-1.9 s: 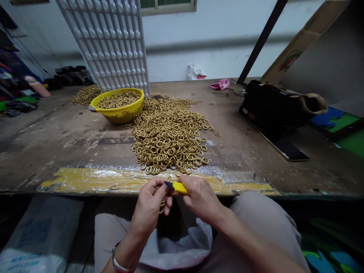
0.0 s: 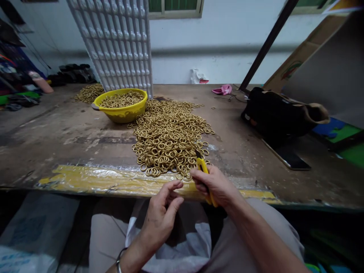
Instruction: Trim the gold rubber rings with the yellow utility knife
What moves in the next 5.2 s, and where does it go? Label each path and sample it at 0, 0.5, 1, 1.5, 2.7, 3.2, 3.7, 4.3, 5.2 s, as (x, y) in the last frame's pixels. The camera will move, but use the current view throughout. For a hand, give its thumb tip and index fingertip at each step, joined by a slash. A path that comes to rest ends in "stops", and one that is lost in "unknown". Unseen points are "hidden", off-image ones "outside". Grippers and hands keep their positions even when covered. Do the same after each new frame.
yellow utility knife: (204, 171) (197, 178) (181, 193) (208, 161) (204, 170) (201, 174) (184, 186) (201, 164) (196, 182)
gold rubber ring: hidden (186, 191) (172, 185) (186, 213) hidden hidden hidden hidden hidden
gold rubber ring: hidden hidden hidden hidden (184, 178) (183, 178) (176, 179) (180, 193) hidden
left hand: (181, 197)/(182, 185) (182, 196)/(186, 197) (175, 189)/(175, 194) (183, 214)/(176, 227) (184, 178)/(182, 181) (182, 179)/(179, 185) (178, 183)/(178, 188) (180, 198)/(178, 207) (172, 187)/(173, 187)
right hand: (190, 169)/(197, 178) (182, 181)/(190, 188) (189, 195)/(185, 196) (208, 169)/(208, 170) (188, 170)/(193, 178) (186, 177)/(188, 184) (194, 190)/(184, 186) (203, 171)/(200, 173) (184, 186)/(185, 186)

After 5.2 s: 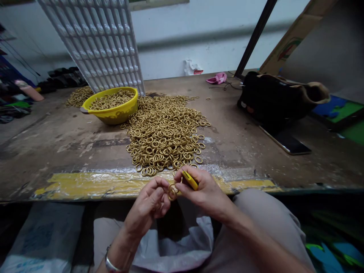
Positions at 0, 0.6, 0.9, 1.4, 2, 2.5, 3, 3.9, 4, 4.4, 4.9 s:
yellow utility knife: (189, 180) (183, 188) (179, 190) (202, 160) (186, 170) (191, 174) (177, 187) (192, 165) (195, 166) (190, 173) (177, 187)
handful of gold rubber rings: hidden hidden hidden hidden (153, 207) hidden hidden (159, 202) (162, 201) (166, 202) (164, 199)
gold rubber ring: (173, 188) (169, 184) (169, 185) (178, 210) hidden hidden hidden hidden hidden hidden hidden
gold rubber ring: hidden hidden hidden hidden hidden (180, 187) (170, 181) hidden hidden hidden hidden
gold rubber ring: hidden hidden hidden hidden hidden hidden hidden (176, 173) (176, 173) (171, 180) (167, 181)
left hand: (165, 188)/(167, 187) (169, 188)/(170, 191) (169, 190)/(171, 193) (176, 217)/(175, 227) (161, 189)/(166, 188) (181, 192)/(180, 192) (171, 185)/(171, 189) (164, 184)/(169, 188) (167, 183)/(169, 185) (174, 183)/(178, 184) (169, 186)/(168, 190)
right hand: (177, 185)/(178, 185) (187, 191)/(179, 188) (190, 192)/(180, 188) (203, 168)/(200, 169) (188, 173)/(188, 176) (178, 177)/(184, 187) (189, 191)/(183, 190) (189, 169)/(191, 174) (182, 171)/(186, 176) (175, 175)/(176, 181) (187, 188)/(179, 188)

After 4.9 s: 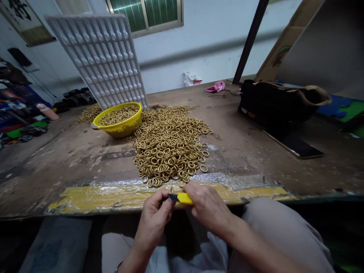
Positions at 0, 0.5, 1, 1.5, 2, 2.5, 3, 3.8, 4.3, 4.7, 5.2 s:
yellow utility knife: (183, 198) (197, 167) (196, 181) (192, 187) (182, 199) (182, 201) (178, 186) (191, 183) (182, 199) (193, 177) (194, 175)
handful of gold rubber rings: (171, 211) (169, 208) (168, 206) (172, 214) (169, 215) (168, 218) (151, 227) (166, 205) (162, 205) (165, 222) (165, 218)
gold rubber ring: (172, 192) (176, 202) hidden hidden hidden hidden hidden hidden hidden hidden hidden
gold rubber ring: hidden hidden (183, 197) (178, 191) (173, 192) (174, 195) (158, 205) hidden hidden hidden hidden
gold rubber ring: hidden hidden hidden hidden hidden hidden hidden (179, 194) (173, 194) (178, 215) hidden
left hand: (175, 197)/(174, 201) (174, 204)/(172, 218) (183, 200)/(177, 196) (178, 193)/(176, 197) (172, 195)/(171, 197) (172, 198)/(172, 201) (155, 202)/(156, 210) (178, 198)/(180, 198) (172, 198)/(173, 203) (175, 220)/(176, 234) (170, 195)/(172, 202)
right hand: (194, 199)/(185, 199) (205, 170)/(204, 169) (182, 185)/(190, 190) (187, 190)/(193, 198) (194, 202)/(187, 201) (192, 200)/(185, 199) (189, 187)/(184, 187) (179, 185)/(185, 194) (192, 201)/(185, 200) (197, 180)/(196, 182) (183, 180)/(187, 185)

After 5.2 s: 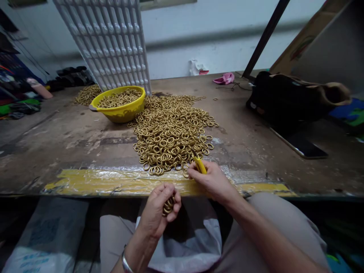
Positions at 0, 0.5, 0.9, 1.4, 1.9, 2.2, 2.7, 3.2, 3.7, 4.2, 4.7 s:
yellow utility knife: (200, 165) (196, 176) (185, 187) (200, 168) (190, 169) (184, 177) (187, 172) (196, 173) (185, 187) (198, 167) (196, 175)
handful of gold rubber rings: (168, 206) (173, 204) (171, 210) (168, 216) hidden hidden hidden hidden hidden hidden hidden
gold rubber ring: (186, 168) (179, 179) (176, 180) (185, 210) hidden hidden hidden hidden hidden hidden hidden
gold rubber ring: hidden hidden hidden hidden hidden hidden hidden (187, 189) (176, 182) hidden hidden
left hand: (174, 184)/(176, 190) (182, 186)/(182, 187) (177, 185)/(177, 189) (188, 217)/(181, 220) (178, 197)/(178, 189) (181, 189)/(181, 187) (179, 190)/(179, 189) (185, 190)/(185, 190) (179, 188)/(180, 194) (179, 198)/(177, 212) (185, 196)/(186, 191)
right hand: (188, 170)/(192, 175) (182, 178)/(186, 188) (196, 191)/(188, 190) (198, 170)/(199, 173) (187, 173)/(190, 180) (194, 181)/(190, 179) (190, 176)/(192, 180) (183, 178)/(192, 186) (196, 192)/(190, 191) (200, 169)/(202, 170) (185, 183)/(194, 188)

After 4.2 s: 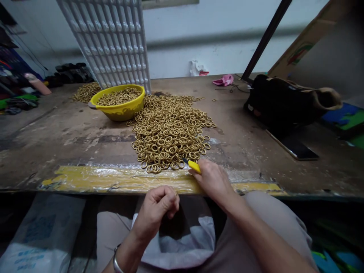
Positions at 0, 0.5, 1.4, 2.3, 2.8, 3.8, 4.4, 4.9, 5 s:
yellow utility knife: (193, 165) (190, 172) (181, 187) (184, 165) (188, 169) (187, 161) (199, 158) (198, 168) (198, 168)
gold rubber ring: hidden (180, 187) (171, 181) (150, 204) hidden hidden hidden hidden hidden
gold rubber ring: hidden hidden hidden hidden (178, 183) (174, 192) hidden hidden hidden
gold rubber ring: hidden hidden hidden hidden hidden hidden (189, 164) (179, 175) (179, 174)
left hand: (174, 194)/(172, 208) (179, 193)/(181, 188) (173, 185)/(175, 193) (158, 185)/(164, 186) (180, 188)/(181, 190) (171, 193)/(169, 204) (173, 183)/(176, 184) (179, 176)/(181, 177) (179, 178)/(181, 180)
right hand: (195, 167)/(198, 168) (180, 180)/(188, 185) (188, 190)/(186, 190) (183, 169)/(186, 173) (177, 174)/(183, 184) (194, 163)/(194, 164) (194, 161)/(194, 165) (182, 170)/(181, 173) (181, 171)/(180, 175)

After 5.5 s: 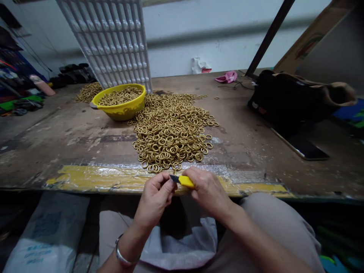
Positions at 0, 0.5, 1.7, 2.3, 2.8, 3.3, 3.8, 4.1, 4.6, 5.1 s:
yellow utility knife: (184, 181) (201, 164) (182, 187) (195, 164) (175, 169) (188, 169) (178, 184) (190, 162) (181, 167) (189, 170)
gold rubber ring: (173, 175) (178, 189) hidden hidden hidden hidden hidden hidden hidden hidden
gold rubber ring: hidden hidden (173, 181) (182, 208) hidden hidden hidden hidden hidden hidden
gold rubber ring: hidden hidden hidden hidden hidden (171, 177) (167, 179) (183, 217) (159, 202) hidden
left hand: (176, 179)/(176, 183) (177, 200)/(177, 207) (173, 186)/(169, 188) (181, 217)/(176, 222) (178, 227)/(180, 211) (169, 178)/(173, 181) (166, 183)/(169, 190) (180, 213)/(177, 231) (163, 190)/(165, 195) (177, 185)/(174, 183)
right hand: (194, 184)/(184, 182) (189, 165)/(193, 174) (188, 189)/(182, 188) (200, 172)/(195, 171) (185, 171)/(181, 172) (173, 175)/(173, 180) (186, 187)/(176, 185) (195, 169)/(190, 169) (185, 170)/(185, 170) (174, 173)/(184, 181)

